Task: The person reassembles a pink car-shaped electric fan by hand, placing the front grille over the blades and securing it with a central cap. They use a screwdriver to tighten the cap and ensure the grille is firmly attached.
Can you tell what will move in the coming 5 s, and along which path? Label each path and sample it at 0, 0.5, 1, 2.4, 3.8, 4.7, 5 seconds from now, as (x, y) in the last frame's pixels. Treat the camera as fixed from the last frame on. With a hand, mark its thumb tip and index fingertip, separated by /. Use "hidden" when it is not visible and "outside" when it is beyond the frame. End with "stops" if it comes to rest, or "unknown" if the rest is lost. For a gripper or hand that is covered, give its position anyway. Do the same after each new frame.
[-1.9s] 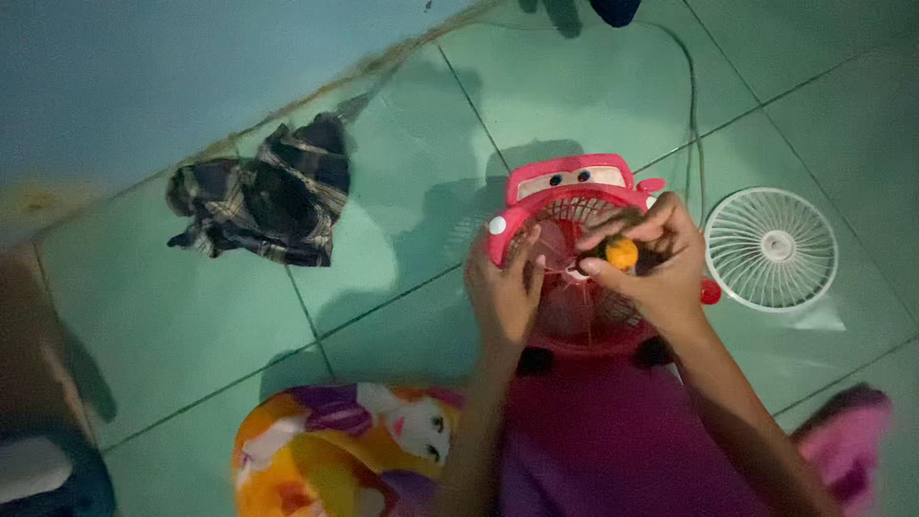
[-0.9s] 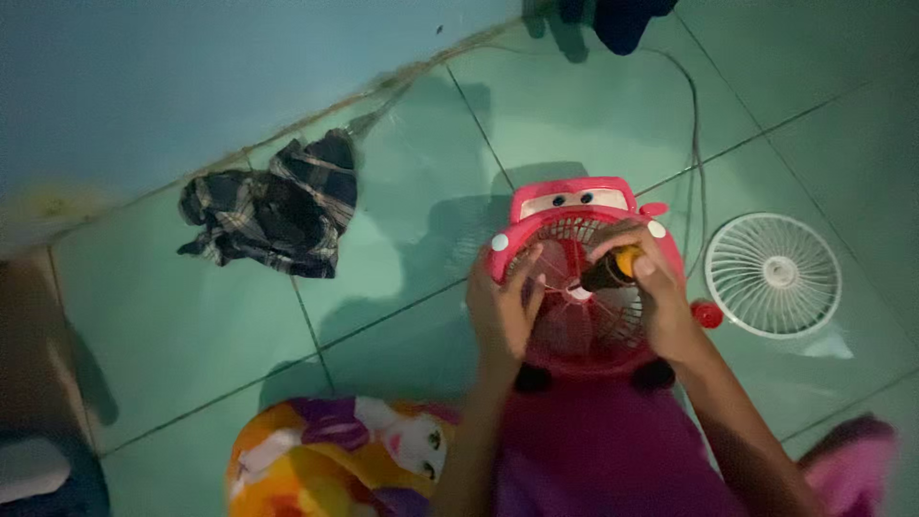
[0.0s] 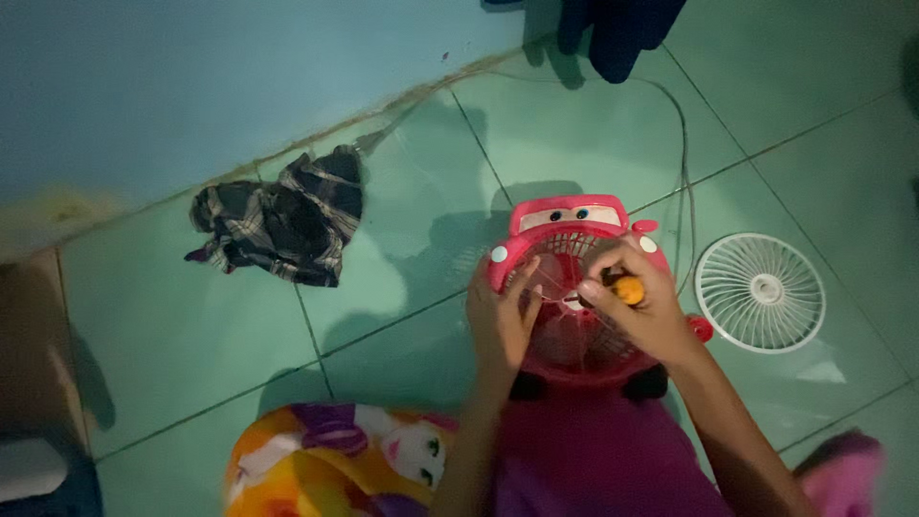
black and orange screwdriver: (615, 292) (602, 288) (621, 274) (607, 274) (598, 303) (603, 270) (597, 268)
right hand: (584, 290)/(593, 278) (615, 283)/(586, 279) (590, 255)/(615, 253) (642, 265)/(602, 245) (601, 314)/(594, 288) (643, 261)/(602, 241) (614, 265)/(594, 248)

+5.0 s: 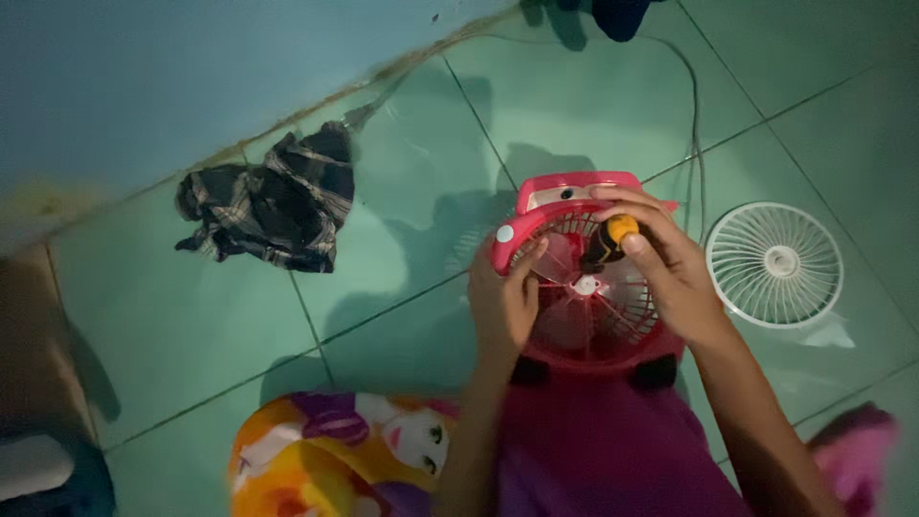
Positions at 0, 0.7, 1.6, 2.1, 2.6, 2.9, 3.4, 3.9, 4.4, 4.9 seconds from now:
black and orange screwdriver: (607, 243) (632, 269) (639, 271) (615, 275) (617, 267) (623, 273) (618, 264) (613, 266) (630, 267) (607, 265)
right hand: (626, 239)/(604, 221) (593, 273)/(601, 262) (633, 264)/(666, 249) (650, 281)/(610, 262) (618, 274)/(638, 247) (602, 260)/(606, 247) (640, 258)/(615, 252) (603, 276)/(607, 244) (600, 266)/(611, 262) (608, 274)/(619, 244)

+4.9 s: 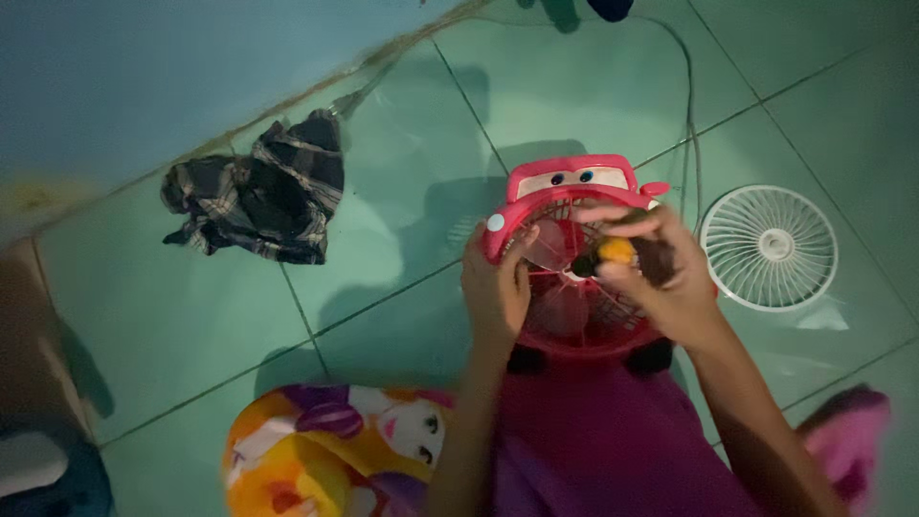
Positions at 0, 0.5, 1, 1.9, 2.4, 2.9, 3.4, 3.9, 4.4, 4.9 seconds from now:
black and orange screwdriver: (602, 257) (606, 243) (628, 260) (629, 251) (632, 275) (621, 247) (620, 246) (614, 246) (632, 257) (620, 247)
left hand: (520, 263)/(531, 226) (518, 264)/(525, 225) (520, 262)/(531, 226) (547, 257)/(529, 214) (546, 263)/(525, 214) (527, 263)/(533, 215) (520, 257)/(534, 217) (524, 256)/(534, 222) (525, 262)/(528, 210) (519, 262)/(508, 212)
right hand: (603, 266)/(615, 235) (631, 236)/(598, 224) (612, 262)/(641, 226) (669, 257)/(636, 228) (598, 273)/(646, 251) (653, 242)/(618, 226) (654, 239)/(622, 224) (632, 242)/(607, 224) (601, 262)/(611, 261) (663, 238)/(616, 229)

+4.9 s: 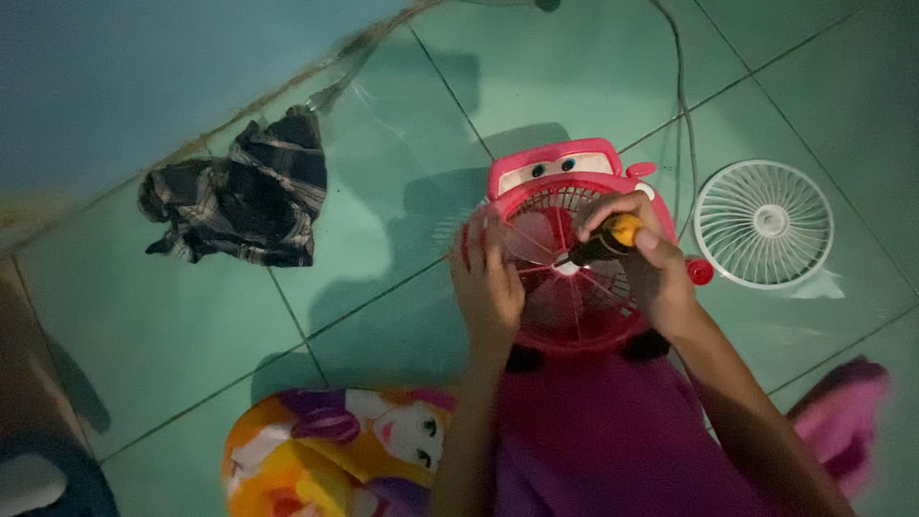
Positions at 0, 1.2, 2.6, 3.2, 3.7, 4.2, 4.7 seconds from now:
left hand: (506, 259)/(492, 208) (519, 256)/(499, 212) (524, 261)/(503, 211) (523, 254)/(497, 213) (524, 255)/(497, 219) (528, 251)/(470, 219) (531, 250)/(476, 214)
right hand: (645, 231)/(599, 223) (629, 243)/(593, 217) (588, 258)/(606, 223) (618, 239)/(593, 205) (594, 229)/(601, 223) (604, 236)/(582, 216) (602, 236)/(601, 210)

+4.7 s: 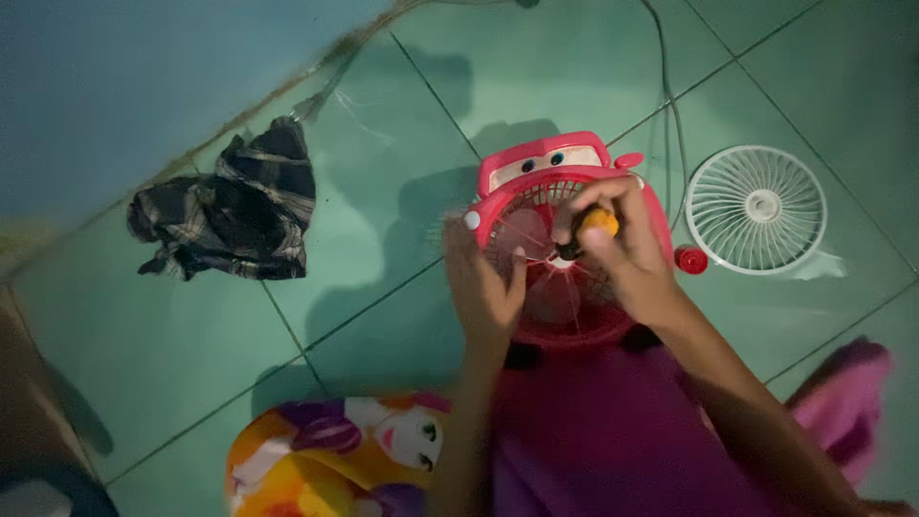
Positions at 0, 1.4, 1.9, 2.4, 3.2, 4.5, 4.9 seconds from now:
black and orange screwdriver: (586, 233) (591, 258) (588, 235) (586, 232) (573, 252) (565, 264) (566, 232)
left hand: (519, 249)/(462, 216) (519, 254)/(479, 213) (518, 259)/(499, 217) (518, 264)/(487, 221) (536, 260)/(492, 211) (534, 262)/(500, 219) (531, 261)/(492, 223)
right hand: (583, 232)/(581, 206) (555, 267)/(570, 266) (583, 252)/(583, 210) (616, 237)/(581, 207) (605, 245)/(571, 217) (547, 284)/(548, 246) (582, 209)/(557, 190)

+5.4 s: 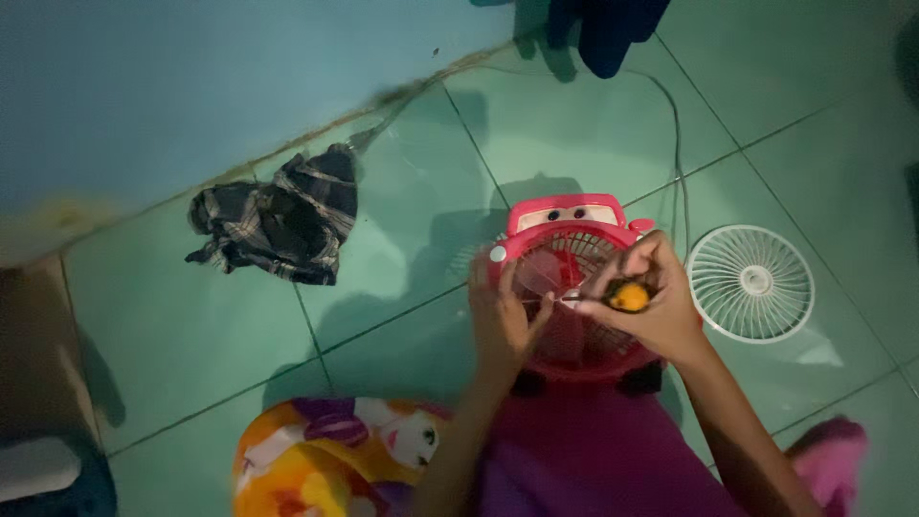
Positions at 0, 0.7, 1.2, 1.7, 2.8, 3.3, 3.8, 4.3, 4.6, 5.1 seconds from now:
black and orange screwdriver: (616, 297) (582, 290) (617, 285) (596, 289) (600, 299) (596, 287) (614, 290) (601, 280) (620, 289) (616, 277)
right hand: (586, 306)/(631, 272) (589, 292)/(567, 277) (616, 275)/(616, 252) (591, 303)/(622, 276) (586, 313)/(623, 285) (624, 292)/(592, 271) (626, 287)/(628, 266) (601, 296)/(610, 262) (595, 288)/(626, 263) (621, 283)/(629, 265)

